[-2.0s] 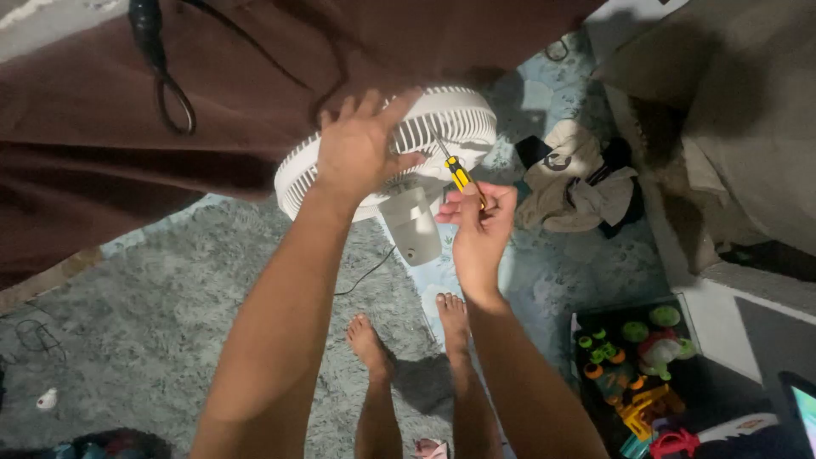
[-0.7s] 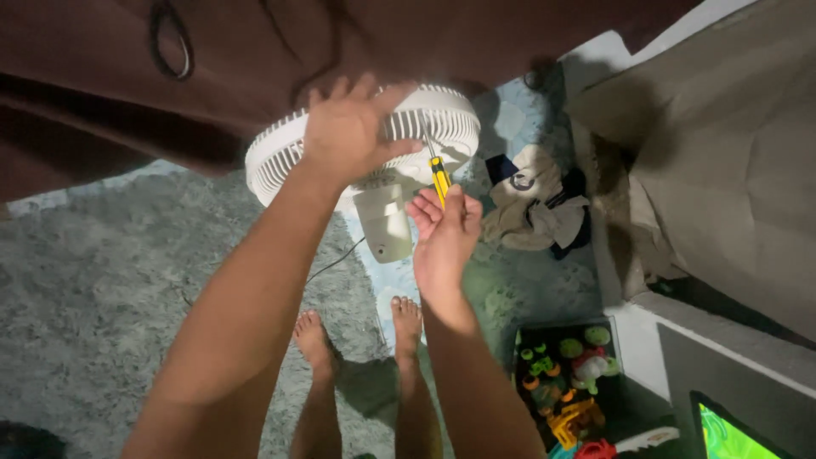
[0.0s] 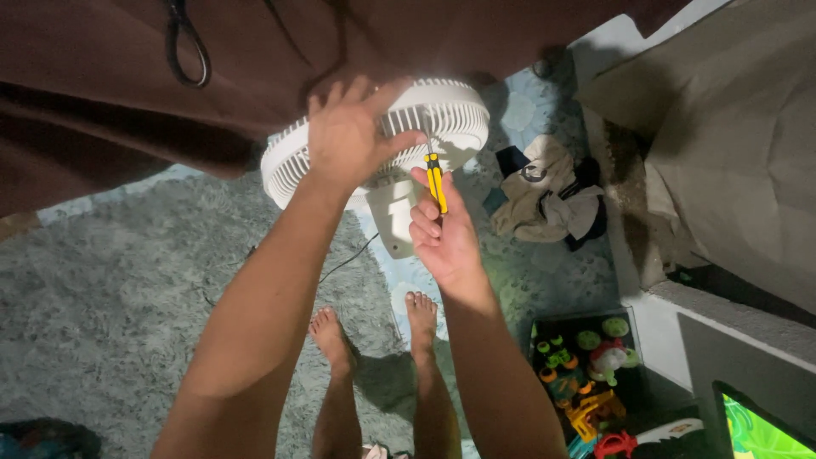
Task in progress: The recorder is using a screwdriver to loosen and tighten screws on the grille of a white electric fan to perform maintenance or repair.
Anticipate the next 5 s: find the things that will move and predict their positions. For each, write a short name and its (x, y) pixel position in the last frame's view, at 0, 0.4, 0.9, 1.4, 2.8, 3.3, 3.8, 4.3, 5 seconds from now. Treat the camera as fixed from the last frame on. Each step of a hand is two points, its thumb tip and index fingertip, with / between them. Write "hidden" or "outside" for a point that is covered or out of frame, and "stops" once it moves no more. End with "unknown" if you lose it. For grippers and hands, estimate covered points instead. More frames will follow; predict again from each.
right hand: (450, 177)/(416, 174) (452, 174)/(420, 175) (458, 172)/(426, 179) (449, 180)/(418, 181) (445, 183)/(429, 185) (438, 176)/(434, 183) (435, 167)/(444, 158) (448, 160)/(421, 165) (435, 165)/(421, 165)

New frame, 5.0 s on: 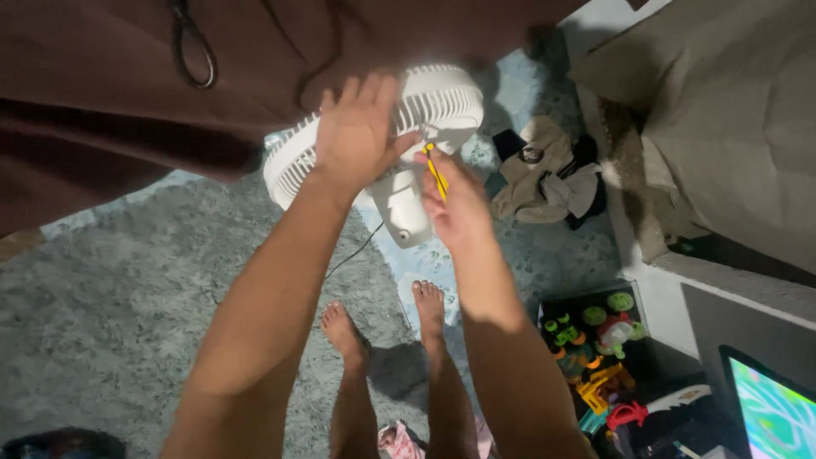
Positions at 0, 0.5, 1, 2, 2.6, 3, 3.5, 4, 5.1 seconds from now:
left hand: (416, 140)/(392, 79) (414, 134)/(427, 94) (412, 129)/(420, 87) (412, 132)/(421, 87) (391, 143)/(362, 97) (397, 137)/(376, 97) (392, 141)/(392, 105) (387, 134)/(391, 101) (394, 130)/(397, 98)
right hand: (438, 156)/(424, 157) (443, 160)/(435, 163) (443, 162)/(444, 153) (436, 169)/(443, 158) (433, 172)/(430, 159) (425, 175)/(428, 159) (418, 176)/(437, 157) (431, 176)/(439, 161) (445, 169)/(449, 148)

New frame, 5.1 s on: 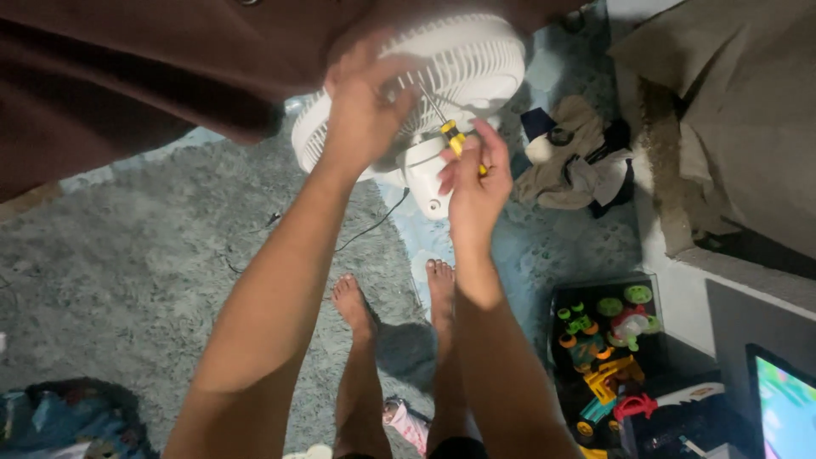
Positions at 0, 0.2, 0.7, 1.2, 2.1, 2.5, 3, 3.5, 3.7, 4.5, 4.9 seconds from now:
yellow and black screwdriver: (455, 138) (455, 137) (468, 135) (481, 125) (508, 113) (505, 114) (503, 115) (498, 116) (496, 115) stops
white electric fan: (411, 108) (412, 108) (412, 105) (426, 104) (426, 104) (426, 104) (417, 104) (418, 100) (420, 98) stops
left hand: (416, 98)/(421, 62) (420, 94)/(425, 60) (421, 86)/(430, 60) (423, 71)/(429, 60) (367, 97)/(379, 51) (431, 104)/(400, 22) (443, 105)/(433, 23) (424, 108)/(410, 28) (421, 112)/(411, 26) (419, 115)/(400, 34) (419, 117)/(398, 36)
right hand: (467, 144)/(473, 122) (466, 147)/(480, 121) (461, 144)/(479, 127) (478, 131)/(488, 116) (504, 111)/(507, 106) (500, 114)/(504, 107) (502, 119)/(507, 110) (496, 119)/(502, 109) (496, 119)/(503, 110) (494, 121)/(498, 115) (494, 122)/(498, 114)

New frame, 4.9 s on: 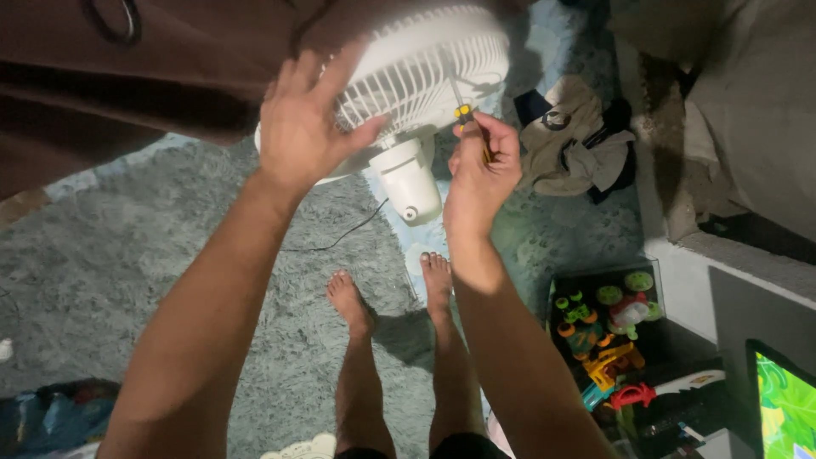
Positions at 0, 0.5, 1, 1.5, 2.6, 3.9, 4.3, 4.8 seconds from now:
yellow and black screwdriver: (468, 122) (464, 118) (464, 113) (459, 113) (443, 145) (453, 148) (436, 155) (437, 159)
white electric fan: (386, 105) (382, 103) (387, 100) (380, 113) (370, 126) (376, 127) (372, 124) (376, 129)
left hand: (388, 126)/(357, 40) (382, 125)/(356, 41) (374, 125)/(347, 45) (412, 115)/(398, 32) (419, 133)/(435, 96) (426, 116)/(431, 91) (410, 119)/(416, 96) (411, 126)/(416, 102)
right hand: (470, 125)/(474, 117) (469, 122)/(470, 112) (453, 115)/(443, 120) (452, 117)/(457, 93) (436, 143)/(448, 117) (461, 159)/(450, 163) (429, 171)/(423, 164) (427, 170)/(439, 152)

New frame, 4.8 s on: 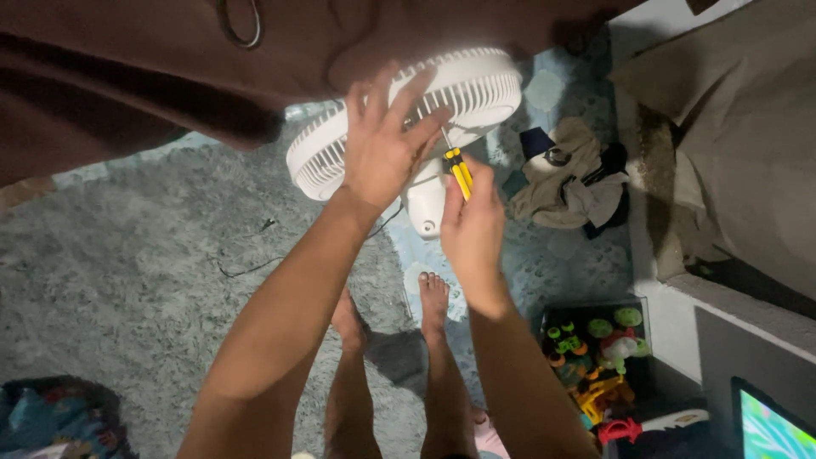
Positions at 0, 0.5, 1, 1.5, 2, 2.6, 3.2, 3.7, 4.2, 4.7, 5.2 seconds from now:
yellow and black screwdriver: (458, 167) (457, 165) (449, 160) (449, 164) (455, 166) (443, 165) (442, 169) (504, 152) (486, 149) (478, 144) (476, 150)
white electric fan: (408, 133) (404, 131) (400, 124) (404, 127) (412, 125) (409, 128) (418, 125) (398, 129) (421, 126) stops
left hand: (437, 134)/(445, 112) (433, 131)/(440, 110) (422, 123)/(426, 103) (425, 126)/(427, 105) (418, 130)/(419, 104) (419, 132)/(427, 96) (415, 142)/(389, 69) (463, 134)/(469, 40) (462, 122)/(448, 41) (456, 121)/(449, 43) (453, 126)/(447, 49)
right hand: (448, 175)/(459, 161) (445, 171)/(459, 162) (444, 171)/(455, 152) (441, 175)/(452, 158) (453, 173)/(458, 161) (453, 173)/(449, 158) (445, 193)/(441, 179) (504, 160)/(503, 148) (482, 154)/(482, 141) (482, 150)/(478, 144) (489, 150)/(465, 150)

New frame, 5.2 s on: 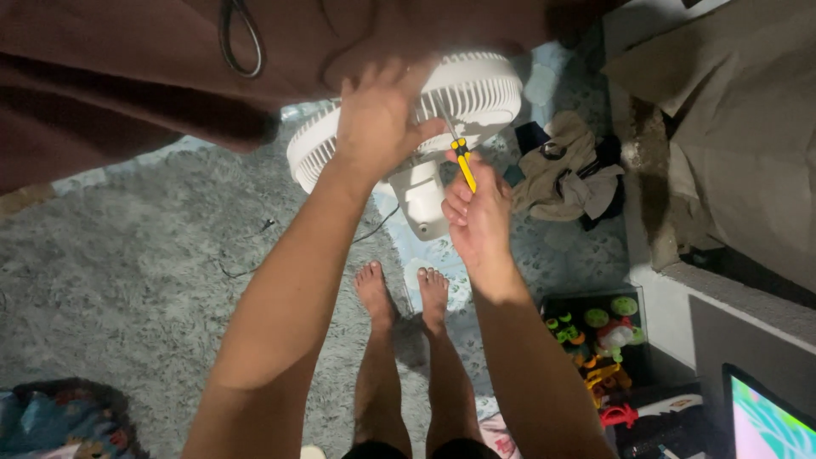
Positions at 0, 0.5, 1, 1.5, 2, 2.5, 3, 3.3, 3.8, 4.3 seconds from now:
left hand: (439, 134)/(431, 59) (435, 135)/(424, 59) (440, 134)/(436, 58) (442, 137)/(465, 99) (441, 132)/(461, 87) (444, 130)/(454, 87) (437, 134)/(464, 82) (418, 136)/(457, 84) (428, 128)/(398, 85) (423, 118)/(392, 72)
right hand: (476, 157)/(452, 157) (464, 151)/(453, 156) (444, 155)/(446, 151) (478, 169)/(455, 172) (473, 166)/(460, 165) (472, 163)/(475, 148) (461, 171)/(475, 153) (467, 167)/(473, 153) (449, 164)/(463, 150) (458, 164)/(467, 142)

